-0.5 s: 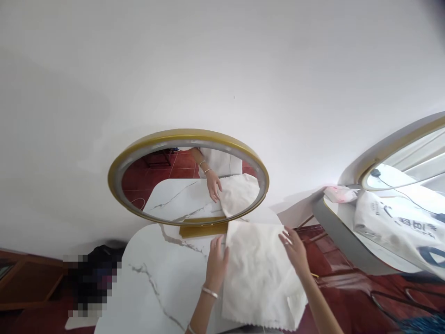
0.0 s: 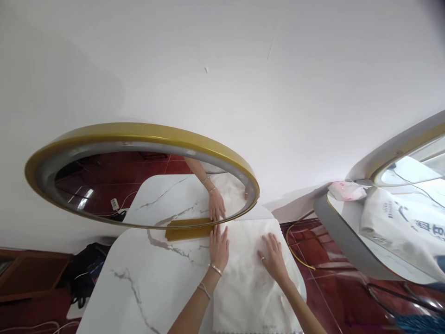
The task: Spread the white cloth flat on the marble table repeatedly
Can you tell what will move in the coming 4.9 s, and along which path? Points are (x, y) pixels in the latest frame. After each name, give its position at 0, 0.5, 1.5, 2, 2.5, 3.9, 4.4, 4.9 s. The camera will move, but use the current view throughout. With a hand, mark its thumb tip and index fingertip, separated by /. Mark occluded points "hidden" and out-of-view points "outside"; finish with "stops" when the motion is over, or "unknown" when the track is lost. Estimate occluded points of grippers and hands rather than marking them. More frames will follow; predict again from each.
white cloth: (250, 276) (255, 274) (241, 251) (244, 252) (256, 248) (258, 242) (260, 278) (244, 278)
left hand: (227, 239)/(229, 226) (231, 244)/(235, 229) (228, 223)/(227, 215) (229, 224)/(228, 215) unknown
right hand: (260, 249)/(261, 237) (294, 296)/(290, 295) (234, 225)/(232, 216) (243, 228)/(244, 218) (252, 214)/(251, 205) (271, 249)/(272, 234) (276, 289)/(282, 269) (258, 281)/(263, 260)

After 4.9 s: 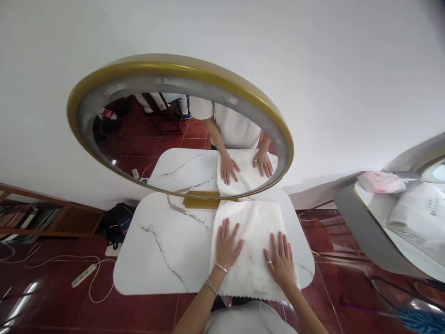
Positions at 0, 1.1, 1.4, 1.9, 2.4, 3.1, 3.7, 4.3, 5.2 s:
white cloth: (252, 248) (220, 255) (197, 258) (169, 244) (169, 221) (151, 258) (210, 257) (163, 252) (230, 252)
left hand: (241, 240)/(239, 224) (218, 240)/(216, 223) (187, 253)/(186, 237) (162, 231)/(160, 218) (165, 204)/(164, 194) (137, 266)/(133, 251) (194, 255)/(193, 238) (153, 256)/(152, 241) (206, 240)/(202, 227)
right hand: (265, 252)/(273, 235) (228, 238)/(234, 224) (208, 246)/(213, 231) (178, 229)/(183, 214) (177, 204)/(183, 195) (147, 269)/(146, 246) (208, 258)/(219, 240) (169, 250)/(170, 234) (235, 252)/(244, 236)

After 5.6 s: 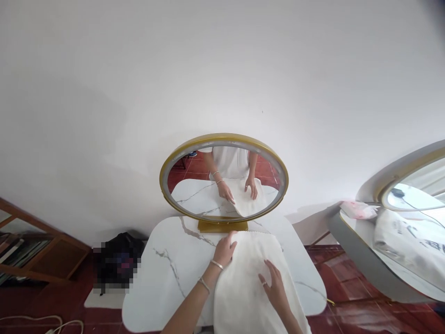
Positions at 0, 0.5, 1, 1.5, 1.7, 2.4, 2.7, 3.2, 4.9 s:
white cloth: (254, 278) (257, 292) (257, 291) (259, 212) (257, 172) (254, 185) (239, 165) (201, 167) hidden
left hand: (236, 243)/(237, 235) (242, 256)/(243, 253) (233, 249)/(234, 253) (221, 163)/(224, 163) (267, 142)/(272, 135) (280, 164)/(279, 168) (242, 140)/(244, 137) (183, 160)/(181, 144) unknown
right hand: (262, 274)/(265, 260) (255, 258)/(252, 253) (275, 266)/(279, 274) (309, 203)/(309, 202) (312, 171)/(308, 173) (285, 184)/(283, 181) (264, 155)/(265, 145) (193, 152)/(187, 142) unknown

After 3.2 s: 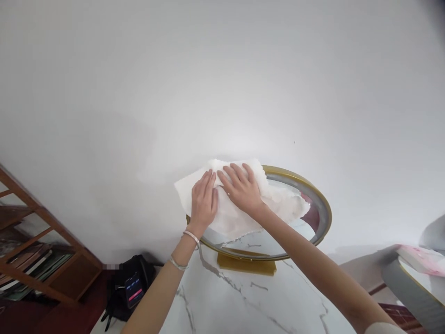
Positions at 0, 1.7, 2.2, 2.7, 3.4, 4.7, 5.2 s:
white cloth: (233, 199) hidden (233, 223) (243, 249) (252, 238) (298, 258) (245, 270)

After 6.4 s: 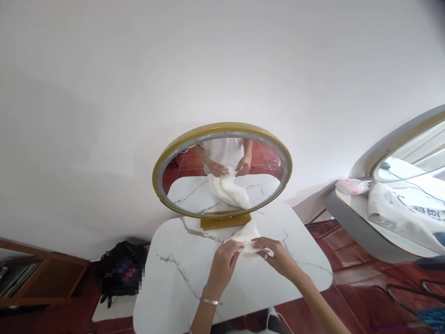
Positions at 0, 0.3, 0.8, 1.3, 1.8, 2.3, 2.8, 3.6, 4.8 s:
white cloth: (248, 239) (271, 255) (310, 246) (341, 268) (336, 277) (282, 250) (278, 249) (279, 247) (284, 248)
left hand: (237, 251)/(245, 250) (256, 271)/(263, 265) (275, 267)/(274, 273) (270, 265)/(263, 264) (263, 237)/(253, 231) (261, 241)/(257, 231) (258, 222)/(251, 212) (256, 220)/(249, 211) (295, 258)/(288, 240)
right hand: (259, 250)/(253, 250) (292, 254)/(290, 256) (351, 232)/(344, 232) (405, 247)/(399, 245) (364, 216)/(358, 210) (291, 244)/(286, 234) (274, 233)/(272, 221) (270, 221)/(268, 209) (303, 245)/(304, 230)

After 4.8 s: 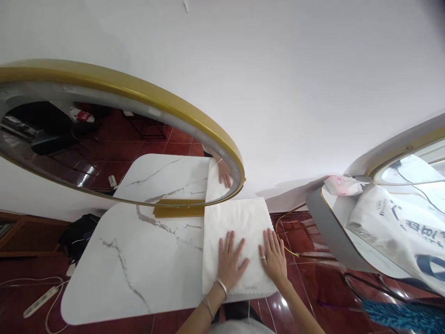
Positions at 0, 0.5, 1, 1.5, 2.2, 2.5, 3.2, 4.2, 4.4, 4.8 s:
white cloth: (239, 247) (240, 249) (239, 260) (211, 259) (165, 263) (169, 263) (136, 240) (133, 248) (116, 263) (125, 277)
left hand: (247, 259)/(245, 240) (236, 264)/(231, 245) (226, 234)/(222, 219) (197, 234)/(192, 218) (160, 238)/(162, 223) (170, 236)/(164, 220) (136, 215)/(131, 204) (134, 231)/(138, 219) (104, 270)/(104, 254) (115, 288)/(110, 272)
right hand: (261, 246)/(266, 231) (255, 257)/(260, 240) (251, 260)/(257, 241) (221, 259)/(226, 243) (177, 262)/(182, 246) (183, 246)/(190, 230) (149, 214)/(153, 201) (135, 258)/(135, 241) (118, 273)/(120, 251) (130, 292)/(131, 267)

